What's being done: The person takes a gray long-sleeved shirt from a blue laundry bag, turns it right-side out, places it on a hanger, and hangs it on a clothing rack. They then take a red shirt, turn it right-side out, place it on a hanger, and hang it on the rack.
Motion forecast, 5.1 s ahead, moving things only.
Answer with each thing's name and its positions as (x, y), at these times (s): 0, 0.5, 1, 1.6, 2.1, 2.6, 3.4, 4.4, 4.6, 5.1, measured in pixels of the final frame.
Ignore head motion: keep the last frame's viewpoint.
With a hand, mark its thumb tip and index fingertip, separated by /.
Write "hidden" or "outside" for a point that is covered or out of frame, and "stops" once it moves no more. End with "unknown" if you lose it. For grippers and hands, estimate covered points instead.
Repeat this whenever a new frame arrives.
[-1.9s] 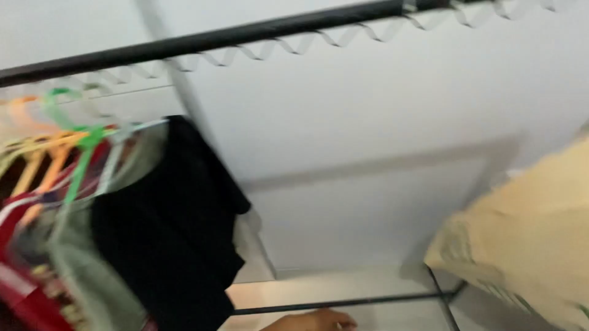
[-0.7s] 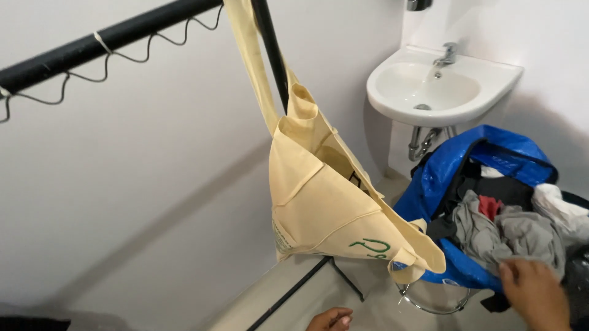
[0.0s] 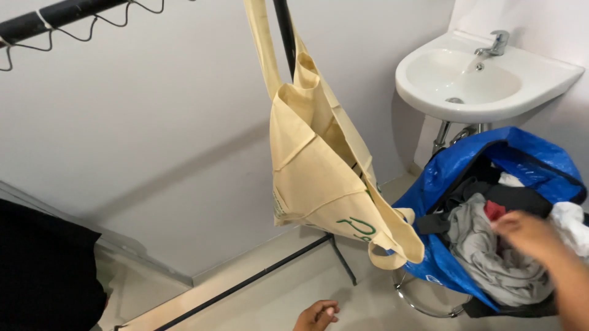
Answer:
gray long-sleeved shirt: (497, 262) (487, 222) (500, 190) (412, 221) (309, 259) outside outside outside outside outside
left hand: (332, 303)/(337, 304) (326, 311)/(331, 305) (318, 307)/(320, 294) (294, 318)/(302, 307) outside/(271, 321) outside outside/(175, 330) outside outside outside
right hand: (489, 223)/(501, 222) (498, 175)/(503, 170) (526, 126)/(540, 113) unknown

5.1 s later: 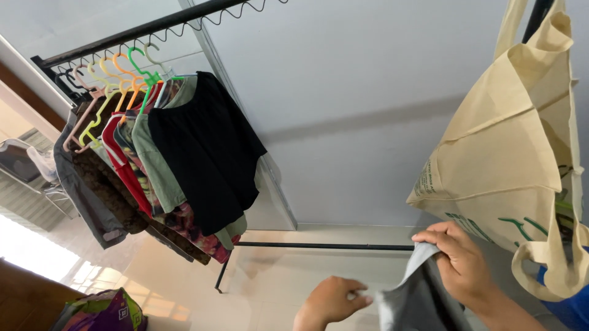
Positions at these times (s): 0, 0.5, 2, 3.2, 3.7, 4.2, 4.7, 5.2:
gray long-sleeved shirt: (419, 299) (406, 267) (389, 273) (401, 285) (415, 274) (422, 280) (413, 281) (362, 272)
left hand: (371, 296)/(367, 289) (408, 250)/(404, 236) (390, 258)/(388, 236) (359, 249)/(360, 249) (410, 285)/(386, 234) (384, 256)/(387, 244) (364, 256)/(379, 251) (340, 247)/(354, 235)
right hand: (448, 253)/(414, 240) (432, 215)/(402, 202) (402, 255)/(397, 251) (407, 267)/(405, 239) (433, 228)/(425, 228) (449, 220)/(438, 223) (437, 219)/(433, 220) (372, 260)/(379, 259)

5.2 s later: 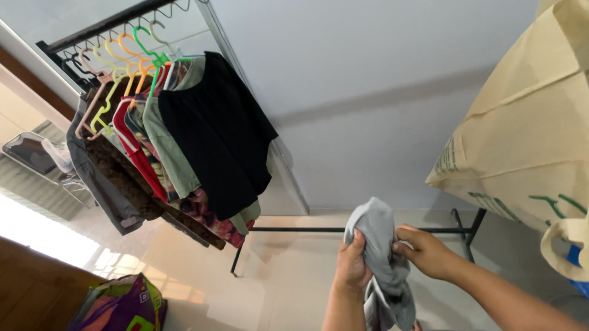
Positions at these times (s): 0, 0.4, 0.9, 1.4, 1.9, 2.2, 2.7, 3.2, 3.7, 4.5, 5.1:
gray long-sleeved shirt: (382, 257) (396, 247) (419, 242) (390, 264) (415, 250) (431, 242) (407, 238) (382, 262) (383, 260) (382, 263) (409, 242)
left hand: (358, 232)/(372, 220) (404, 256)/(381, 207) (381, 243)/(380, 225) (374, 235)/(376, 224) (332, 233)/(330, 228) (413, 268)/(402, 243) (388, 239)/(390, 237) (347, 226)/(349, 217) (347, 224)/(349, 214) (363, 233)/(367, 225) (305, 231)/(310, 234)
right hand: (391, 244)/(399, 244) (409, 204)/(415, 219) (444, 179)/(441, 189) (401, 253)/(393, 253) (441, 202)/(427, 198) (440, 196)/(424, 192) (430, 204)/(420, 195) (410, 259)/(398, 238) (408, 265)/(397, 240) (393, 251)/(390, 235) (454, 192)/(441, 194)

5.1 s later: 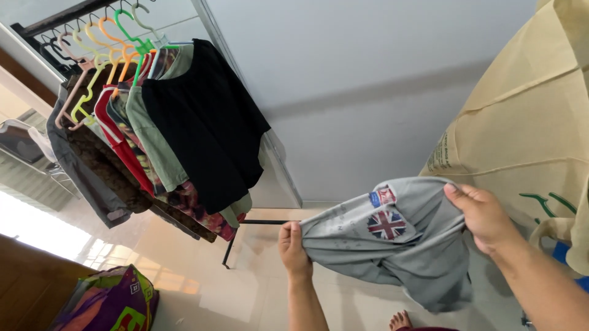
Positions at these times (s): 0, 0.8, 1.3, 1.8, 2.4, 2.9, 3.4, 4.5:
gray long-sleeved shirt: (400, 237) (427, 259) (392, 250) (382, 278) (380, 260) (426, 260) (413, 255) (390, 281)
left hand: (295, 225)/(301, 228) (388, 247)/(386, 264) (344, 236)/(345, 255) (336, 239)/(352, 241) (311, 232)/(310, 246) (390, 257)/(392, 244) (375, 235)/(375, 243) (377, 247)/(382, 245)
right hand: (447, 187)/(434, 190) (433, 201)/(419, 207) (438, 213)/(436, 201) (398, 260)/(392, 247) (436, 210)/(427, 218) (428, 208)/(419, 209) (433, 208)/(422, 203) (399, 269)/(389, 259)

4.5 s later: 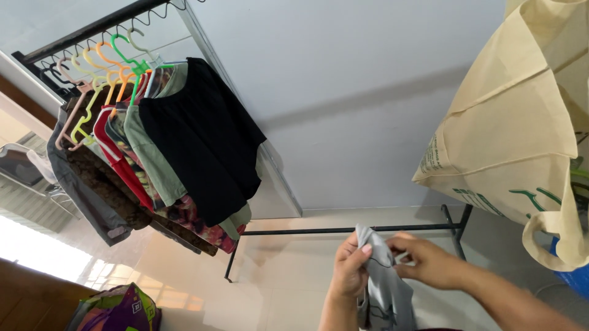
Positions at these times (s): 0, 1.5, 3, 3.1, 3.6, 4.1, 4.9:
gray long-sleeved shirt: (385, 280) (408, 270) (402, 264) (400, 261) (402, 265) (391, 252) (463, 212)
left hand: (370, 247)/(375, 245) (381, 243)/(384, 230) (376, 235)/(371, 216) (370, 232)/(365, 215) (385, 249)/(387, 227) (386, 236)/(388, 216) (343, 217)/(350, 218)
right hand: (394, 268)/(384, 259) (416, 210)/(419, 227) (415, 215)/(419, 227) (412, 220)/(416, 231) (414, 217)/(419, 223) (416, 214)/(407, 226) (562, 157)/(568, 159)

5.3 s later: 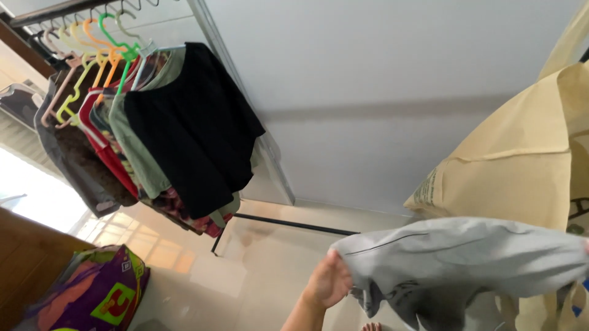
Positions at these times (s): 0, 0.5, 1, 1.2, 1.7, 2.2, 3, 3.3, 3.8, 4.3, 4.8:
gray long-sleeved shirt: (451, 265) (385, 280) (393, 300) (415, 304) (427, 313) (408, 328) (440, 330) outside outside (400, 315) (391, 306)
left hand: (337, 253)/(360, 245) (427, 329)/(410, 292) (375, 318)/(375, 272) (376, 312)/(372, 275) (417, 273)/(423, 275) outside/(423, 267) outside/(433, 291) (429, 319)/(430, 306) (432, 321)/(437, 304) (406, 294)/(414, 284) (395, 294)/(407, 276)
right hand: (547, 243)/(553, 233) (409, 301)/(411, 284) (453, 258)/(442, 254) (478, 258)/(466, 255) (472, 277)/(474, 279) (435, 287)/(426, 282) (462, 274)/(450, 270) (463, 274)/(452, 274) (466, 274)/(457, 272) (431, 299)/(423, 301) (414, 300)/(406, 284)

